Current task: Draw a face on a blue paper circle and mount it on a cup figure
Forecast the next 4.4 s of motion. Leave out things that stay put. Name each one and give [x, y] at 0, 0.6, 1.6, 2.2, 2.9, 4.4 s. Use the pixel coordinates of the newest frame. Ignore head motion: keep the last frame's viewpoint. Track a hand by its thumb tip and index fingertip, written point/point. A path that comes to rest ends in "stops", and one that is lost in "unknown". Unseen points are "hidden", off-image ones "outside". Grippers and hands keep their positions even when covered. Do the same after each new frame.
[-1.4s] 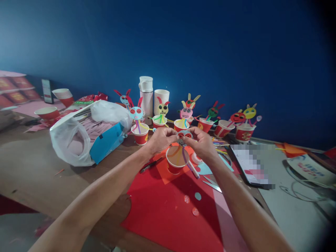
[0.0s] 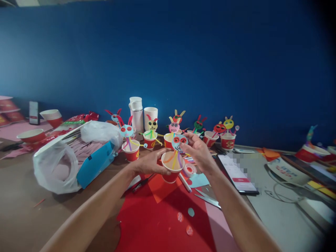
red cup figure with blue paper face: [172, 163] [165, 152] [168, 150] [171, 149] [169, 153] [155, 150]
left hand: [171, 175]/[175, 151] [165, 160]/[164, 141] [163, 153]/[165, 138] [151, 132]/[154, 136] [135, 162]/[138, 166] [130, 163]/[132, 171]
right hand: [180, 143]/[182, 137] [181, 143]/[179, 142] [174, 154]/[172, 141] [177, 152]/[175, 138] [175, 157]/[175, 144] [167, 159]/[167, 145]

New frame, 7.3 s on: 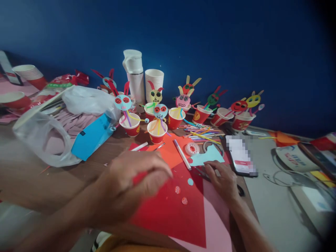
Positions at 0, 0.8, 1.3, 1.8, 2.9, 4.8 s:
white marker with purple tip: [182, 155] [182, 155] [182, 155] [182, 155] [186, 164] [199, 173]
tape roll: [192, 148] [192, 148] [192, 148] [192, 148] [192, 148] [188, 163]
right hand: [207, 166]/[204, 165] [209, 164]/[206, 162] [201, 168]/[199, 166] [192, 170]/[188, 165] [197, 170]/[196, 167] [190, 169]/[189, 159]

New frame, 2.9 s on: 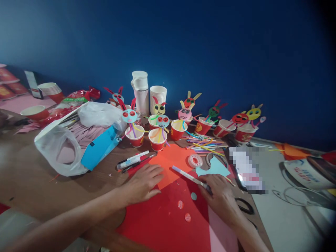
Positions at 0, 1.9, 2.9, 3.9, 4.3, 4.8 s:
orange paper sheet: [168, 167] hidden [165, 184] [164, 199] stops
white marker with purple tip: [188, 177] [201, 186] [199, 184] [220, 184] stops
tape roll: [195, 160] [191, 175] [198, 165] [203, 165] stops
right hand: [201, 184]/[199, 180] [193, 182]/[192, 171] [193, 185]/[192, 171] [170, 154]/[165, 152] [172, 156]/[169, 156] [172, 157]/[169, 158]

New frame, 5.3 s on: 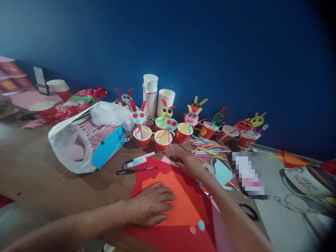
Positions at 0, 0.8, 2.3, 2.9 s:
left hand: [168, 219]/[173, 211] [168, 219]/[173, 211] [167, 220]/[174, 212] [150, 186]/[154, 169]

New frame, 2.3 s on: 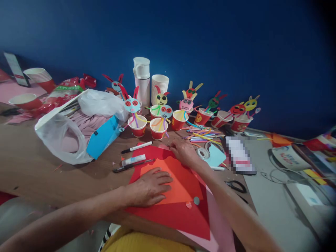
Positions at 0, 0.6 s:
left hand: [165, 199]/[171, 192] [147, 172]/[150, 157]

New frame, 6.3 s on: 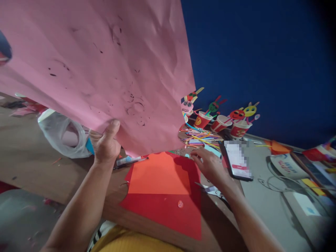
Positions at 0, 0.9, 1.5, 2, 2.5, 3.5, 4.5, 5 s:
large pink paper sheet: [108, 74] [108, 75] [96, 77] [95, 77] [89, 75] [92, 77] [99, 78] [99, 77]
orange paper sheet: [160, 175] [160, 175] [160, 175] [160, 175] [161, 177] [185, 180] [150, 218] [150, 218]
left hand: [116, 120]/[114, 121] [115, 120]/[112, 120] [109, 119]/[106, 118] [108, 120]/[103, 118] [108, 120]/[103, 116] [111, 121]/[105, 118] [113, 121]/[112, 119] [113, 121]/[113, 120]
right hand: [193, 157]/[190, 157] [192, 160]/[188, 161] [188, 160]/[187, 158] [176, 173]/[175, 169] [174, 175]/[181, 169] [206, 176]/[205, 177] [181, 189]/[178, 189] [184, 171]/[183, 172]

